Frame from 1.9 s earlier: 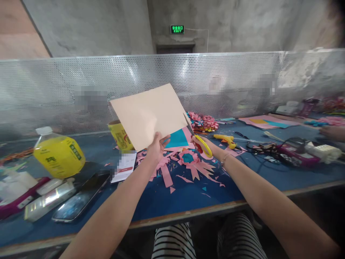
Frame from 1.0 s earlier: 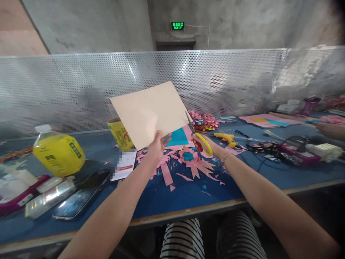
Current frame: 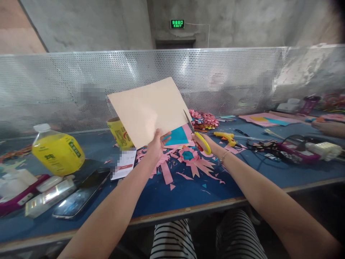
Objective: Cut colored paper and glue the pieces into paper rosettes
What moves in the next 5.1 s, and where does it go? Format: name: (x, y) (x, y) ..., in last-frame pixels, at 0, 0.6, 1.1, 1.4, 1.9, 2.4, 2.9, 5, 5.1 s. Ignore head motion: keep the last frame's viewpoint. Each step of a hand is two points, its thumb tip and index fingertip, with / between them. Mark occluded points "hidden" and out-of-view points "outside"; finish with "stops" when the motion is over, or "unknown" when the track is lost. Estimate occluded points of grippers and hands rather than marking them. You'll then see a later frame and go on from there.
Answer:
left hand: (160, 128)/(161, 126) (160, 127)/(161, 125) (160, 128)/(161, 126) (161, 128)/(162, 128) (161, 130)/(167, 134) (161, 131)/(169, 138) (162, 131)/(170, 137) (165, 132)/(172, 143) (165, 132)/(173, 143)

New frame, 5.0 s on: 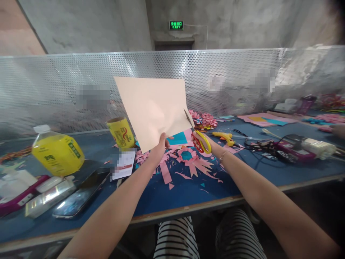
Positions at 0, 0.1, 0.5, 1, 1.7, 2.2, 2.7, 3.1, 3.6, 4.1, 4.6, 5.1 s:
cream paper sheet: (154, 111) (154, 111) (159, 111) (166, 110) (159, 113) (159, 113) (160, 113) (161, 113) (159, 114) (159, 116) stops
left hand: (164, 133)/(171, 143) (164, 133)/(172, 144) (167, 133)/(172, 148) (168, 135)/(168, 149) stops

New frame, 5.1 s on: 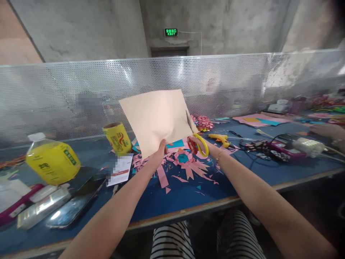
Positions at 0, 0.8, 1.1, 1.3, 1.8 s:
cream paper sheet: (157, 120) (161, 118) (163, 117) (162, 118) (165, 117)

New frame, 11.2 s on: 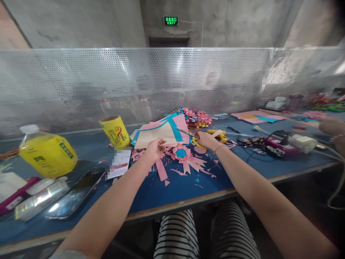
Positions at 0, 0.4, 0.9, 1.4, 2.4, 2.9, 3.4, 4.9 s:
yellow and red scissors: (195, 139) (192, 139) (207, 136) (204, 132) (205, 125) (195, 140) (194, 138) (193, 134)
cream paper strip: (215, 135) (215, 135) (201, 141) (201, 139) (181, 132) (163, 134) (170, 132) (177, 124)
left hand: (162, 140)/(162, 139) (162, 139)/(163, 138) (161, 139)/(162, 138) (162, 138)/(163, 137) (174, 143)/(174, 144) (163, 138)/(159, 143) (169, 137)/(168, 142) (167, 137)/(167, 137)
right hand: (198, 142)/(198, 138) (196, 142)/(195, 138) (210, 137)/(212, 133) (206, 136)/(205, 135) (193, 131)/(199, 128) (189, 143)/(192, 144) (189, 135)/(192, 146) (188, 138)/(194, 140)

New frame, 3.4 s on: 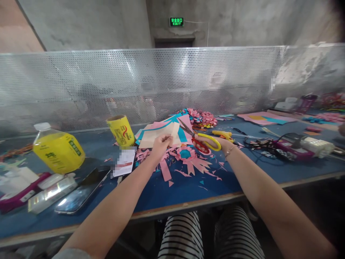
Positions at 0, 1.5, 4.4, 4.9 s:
yellow and red scissors: (199, 138) (198, 135) (203, 148) (203, 148)
cream paper strip: (175, 132) (182, 124) (176, 135) (180, 136)
yellow glue gun: (223, 134) (223, 134) (206, 120) (200, 122)
left hand: (174, 137)/(172, 142) (172, 136)/(172, 137) (177, 139)/(175, 137) (179, 142)/(177, 139)
right hand: (194, 135)/(197, 146) (193, 139)/(199, 141) (203, 126)/(206, 121) (200, 129)/(204, 123)

